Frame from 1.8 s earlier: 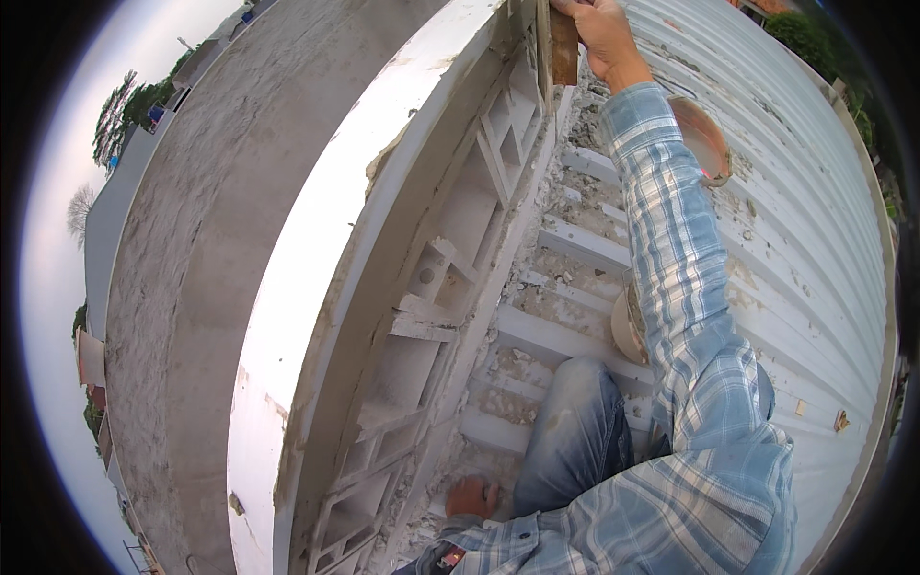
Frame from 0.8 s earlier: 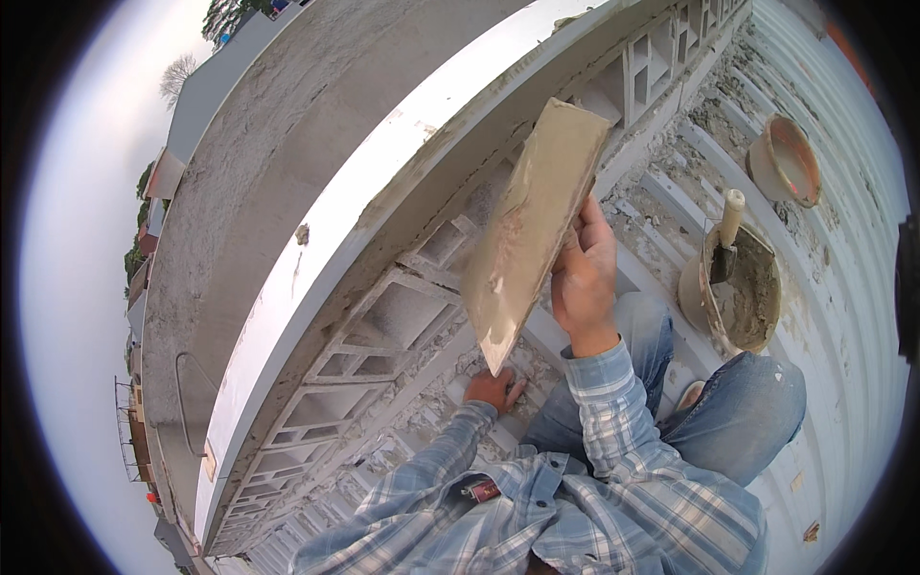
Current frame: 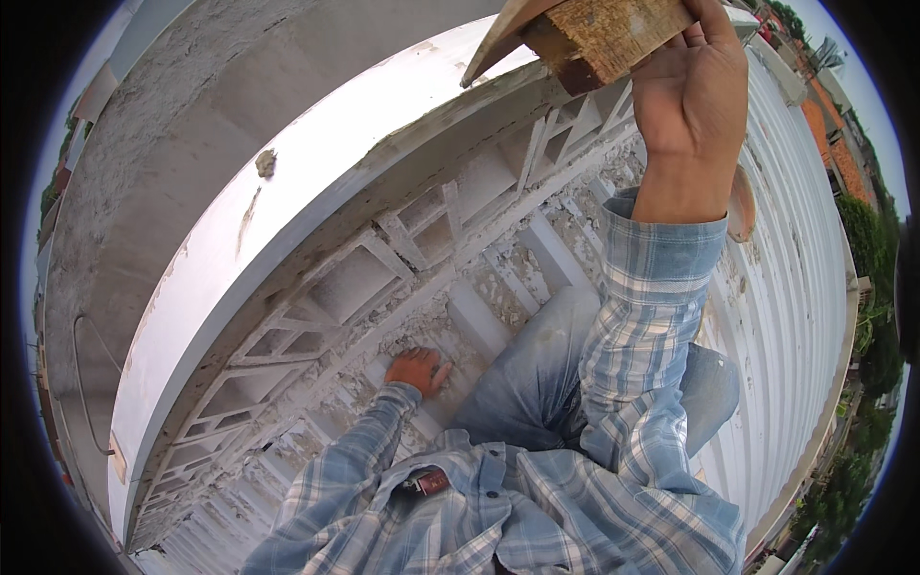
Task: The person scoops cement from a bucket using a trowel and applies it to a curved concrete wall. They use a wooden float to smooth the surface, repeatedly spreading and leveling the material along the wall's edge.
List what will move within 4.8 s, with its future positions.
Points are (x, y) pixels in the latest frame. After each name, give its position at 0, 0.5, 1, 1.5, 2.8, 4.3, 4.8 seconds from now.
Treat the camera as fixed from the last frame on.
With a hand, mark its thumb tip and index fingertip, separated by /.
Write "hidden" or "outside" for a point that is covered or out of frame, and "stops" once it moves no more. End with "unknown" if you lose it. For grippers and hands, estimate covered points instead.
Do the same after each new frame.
plastering float with wooden handle: (575, 36) (468, 154) (628, 162) (666, 79) (615, 110) (483, 218) (426, 266)
left hand: (449, 371)/(433, 364) (449, 367)/(433, 360) (442, 364)/(423, 364) (430, 377)/(411, 376) (440, 374)/(420, 373) (445, 363)/(427, 355) (448, 367)/(429, 360)
right hand: outside (470, 180)/(510, 135) (673, 166)/(655, 142) (693, 85)/(681, 71) (658, 111)/(637, 93) (515, 207)/(508, 177) (456, 259)/(435, 235)

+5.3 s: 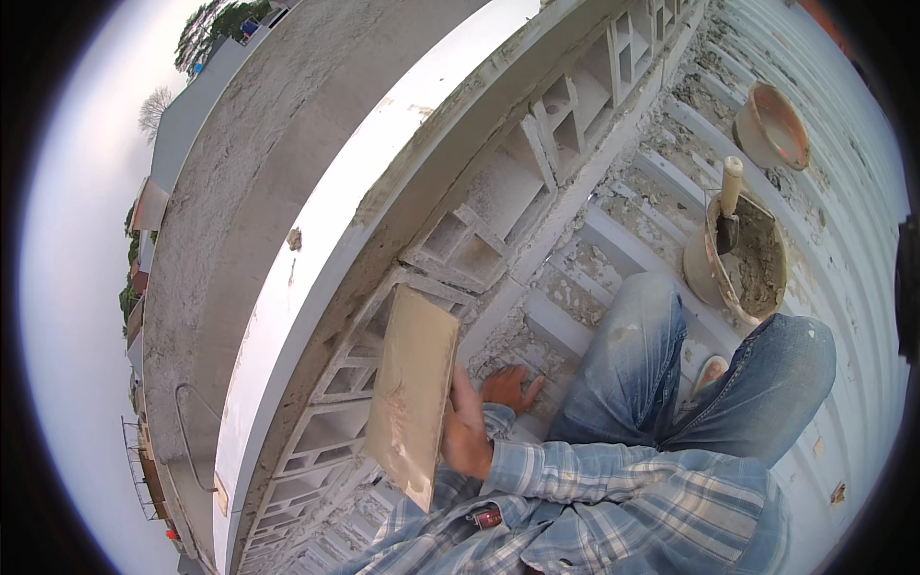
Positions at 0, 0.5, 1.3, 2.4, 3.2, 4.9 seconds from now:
plastering float with wooden handle: (413, 391) (632, 348) (808, 279) (787, 321) (769, 368) (751, 86)
left hand: (539, 379)/(521, 378) (535, 377)/(519, 380) (686, 222)/(665, 225) (697, 216)/(676, 216) (691, 212)/(678, 217) (736, 47)/(741, 58)

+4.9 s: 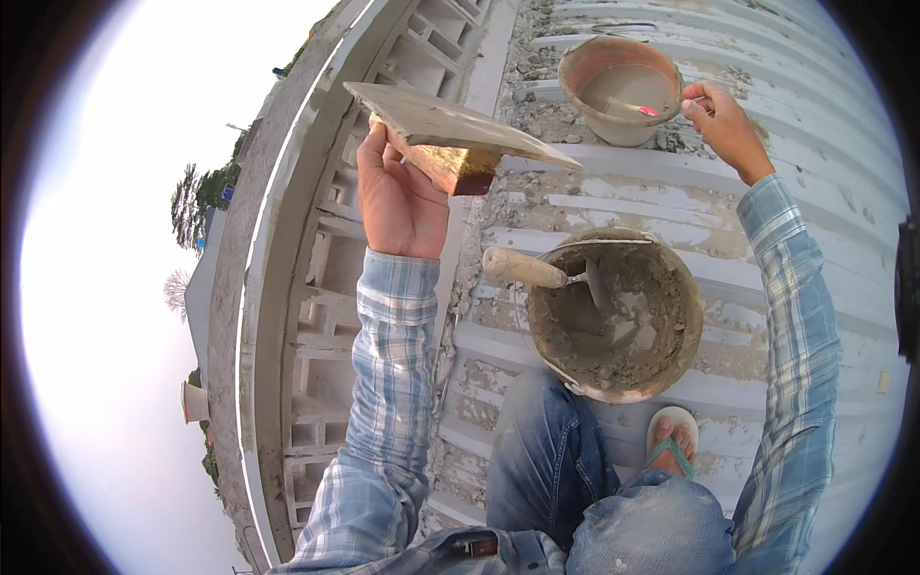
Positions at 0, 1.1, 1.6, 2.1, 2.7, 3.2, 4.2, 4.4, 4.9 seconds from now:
plastering float with wooden handle: (453, 139) (532, 36) (561, 56) (560, 82) (565, 15) (599, 14) (311, 128) (230, 168) (362, 330)
paintbrush with red-tipped handle: (640, 109) (646, 37) (600, 79) (641, 34) (641, 95) (645, 115) stops
left hand: (384, 135)/(420, 122) (537, 19)/(500, 10) (564, 27)/(546, 17) (568, 43)/(540, 39) (500, 2)/(472, 6) (557, 7)/(549, 27) (496, 481)/(483, 471) (493, 476)/(482, 473) (489, 474)/(480, 480)
right hand: (684, 108)/(686, 100) (662, 45)/(662, 35) (633, 136)/(615, 112) (652, 55)/(644, 34) (655, 103)/(642, 79) (637, 55)/(628, 7) (286, 69)/(273, 102) (232, 116)/(205, 155) (349, 328)/(364, 292)

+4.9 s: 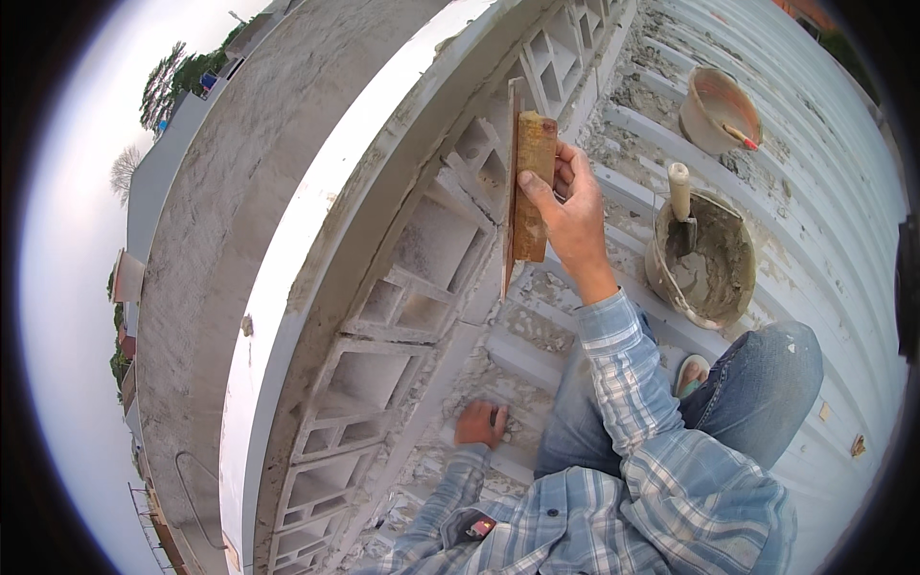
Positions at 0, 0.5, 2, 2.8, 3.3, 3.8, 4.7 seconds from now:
plastering float with wooden handle: (526, 184) (430, 131) (324, 208) (335, 370) (487, 240) (486, 236) (359, 259)
left hand: (504, 409)/(491, 415) (505, 411)/(492, 417) (507, 411)/(494, 416) (507, 408)/(495, 413) (511, 394)/(501, 398) (505, 387)/(495, 392) (503, 414)/(494, 414)
right hand: (526, 173)/(540, 147) (438, 140)/(466, 98) (368, 105)/(406, 87) (349, 395)/(340, 349) (488, 237)/(499, 214) (485, 239)/(500, 210) (385, 283)/(390, 241)

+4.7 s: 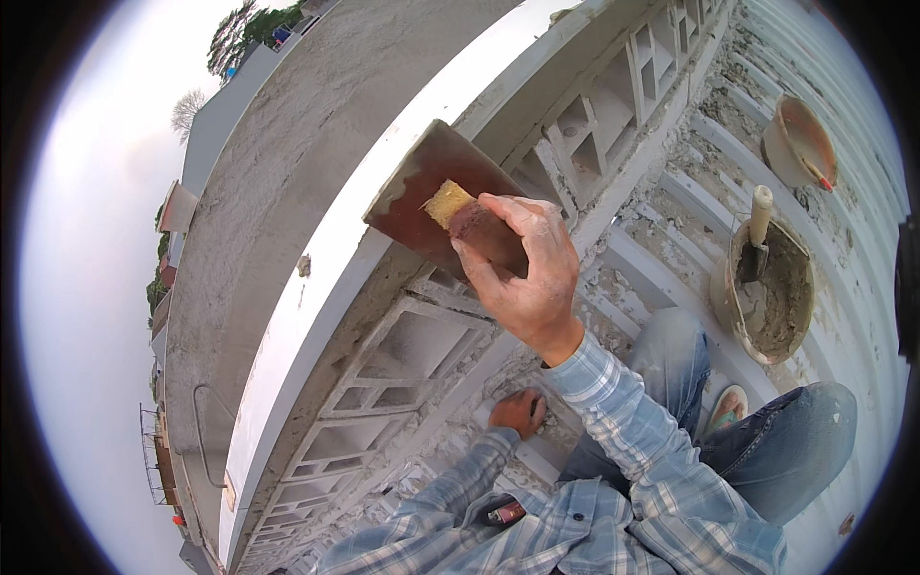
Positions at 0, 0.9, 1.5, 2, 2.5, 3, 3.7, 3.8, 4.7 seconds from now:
plastering float with wooden handle: (448, 208) (605, 144) (590, 139) (582, 148) (538, 208) (438, 323) (411, 215) (372, 267) (523, 161)
right hand: (469, 241)/(488, 196) (652, 119)/(624, 103) (637, 111)/(608, 98) (628, 117)/(601, 103) (584, 169)/(554, 153) (465, 299)/(448, 272) (422, 247)/(447, 192) (397, 300)/(404, 246) (523, 166)/(551, 132)

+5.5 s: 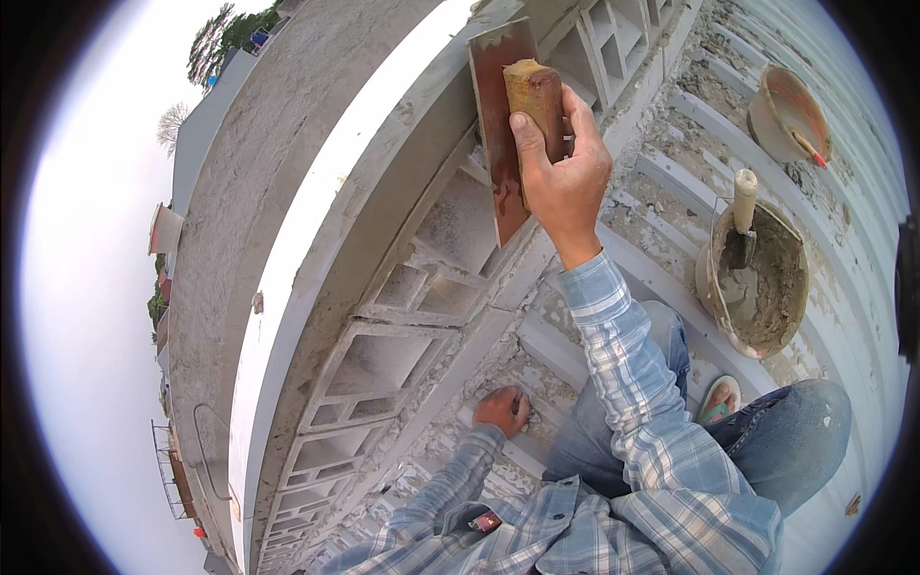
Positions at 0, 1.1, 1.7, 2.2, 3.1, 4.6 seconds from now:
plastering float with wooden handle: (515, 122) (423, 248) (591, 90) (370, 246) (585, 88) (512, 209)
right hand: (514, 119)/(540, 91) (434, 277)/(455, 219) (595, 57)/(612, 42) (397, 280)/(390, 212) (631, 71)/(601, 58) (552, 173)/(522, 157)

